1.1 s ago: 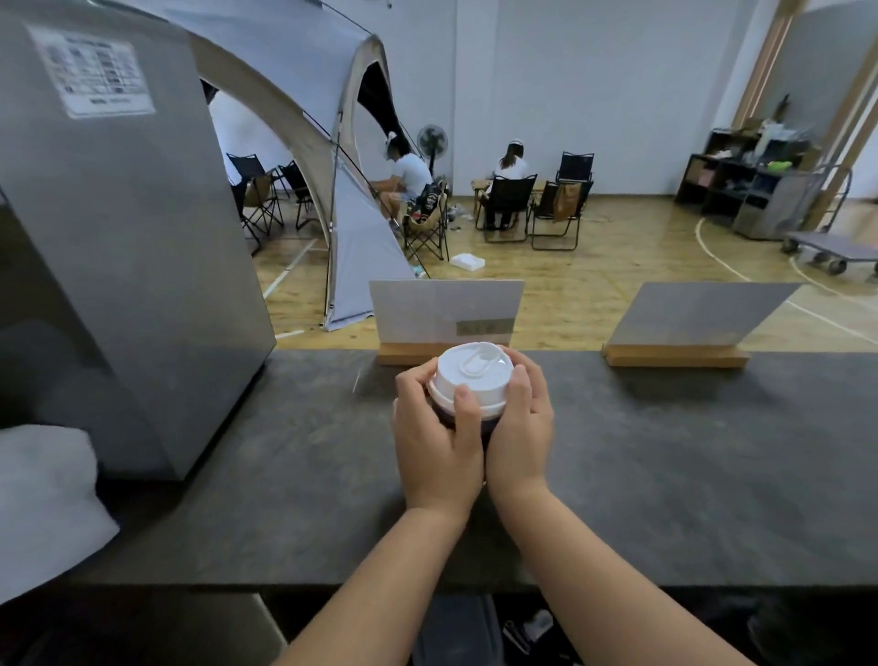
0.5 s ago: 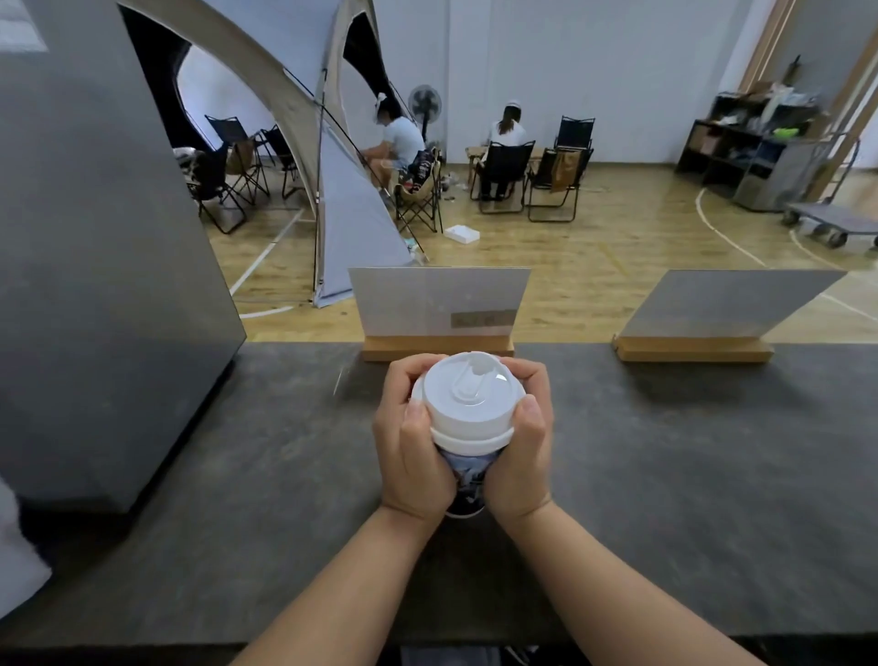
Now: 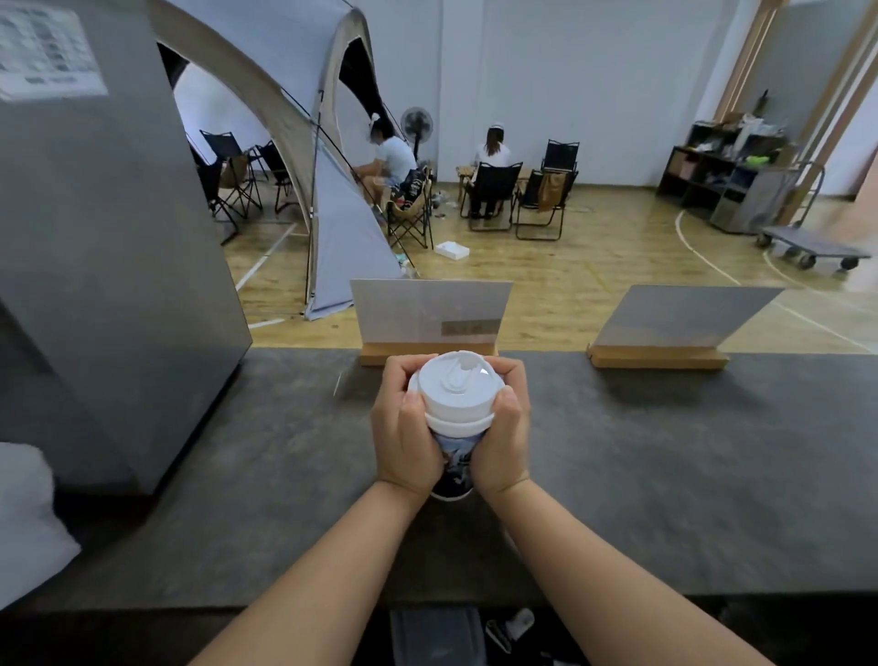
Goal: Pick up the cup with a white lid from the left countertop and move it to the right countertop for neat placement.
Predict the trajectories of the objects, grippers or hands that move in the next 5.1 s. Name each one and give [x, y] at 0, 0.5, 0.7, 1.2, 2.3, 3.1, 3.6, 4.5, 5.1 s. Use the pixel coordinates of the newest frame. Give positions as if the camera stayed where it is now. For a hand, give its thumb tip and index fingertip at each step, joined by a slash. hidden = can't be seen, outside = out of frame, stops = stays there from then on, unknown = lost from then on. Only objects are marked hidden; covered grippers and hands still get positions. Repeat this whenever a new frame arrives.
printed paper cup with white lid: [457, 422] [452, 414] [452, 412] [453, 412] [443, 403] [474, 430] outside outside outside
left hand: [422, 380]/[436, 367] [443, 353]/[433, 356] [450, 355]/[436, 356] [448, 357]/[438, 352] [397, 372]/[421, 352] [444, 406]/[421, 366] outside/[857, 438] outside outside
right hand: [488, 377]/[471, 368] [466, 362]/[466, 355] [466, 375]/[468, 357] [463, 374]/[465, 357] [481, 365]/[455, 361] [521, 411]/[498, 395] outside outside outside

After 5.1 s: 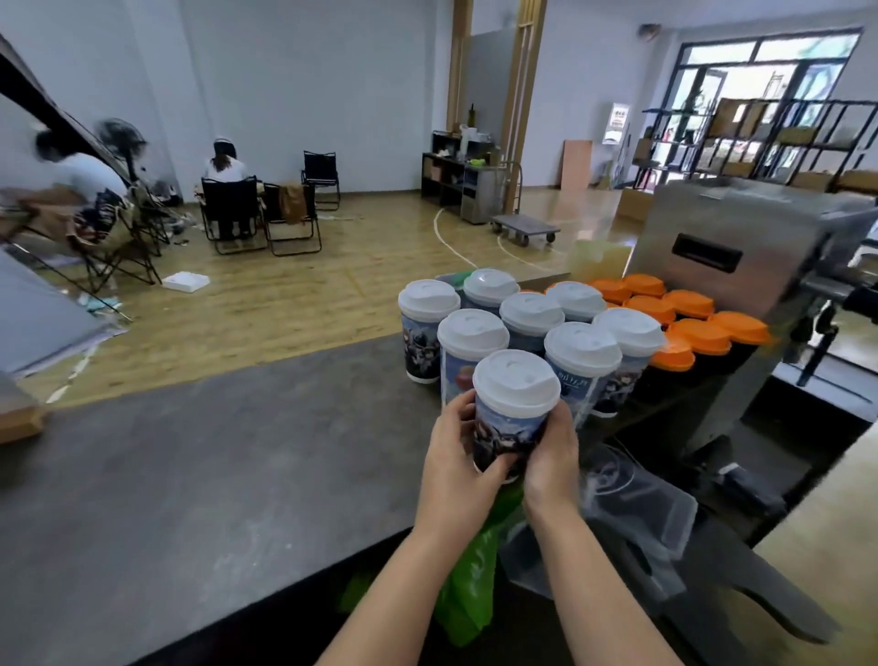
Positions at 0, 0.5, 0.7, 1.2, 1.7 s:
left hand: [508, 460]/[481, 395] [517, 458]/[491, 391] [513, 458]/[487, 395] [505, 455]/[477, 400] [440, 425]/[444, 406]
right hand: [551, 402]/[533, 386] [557, 405]/[539, 389] [554, 411]/[540, 396] [551, 414]/[541, 399] [576, 416]/[575, 402]

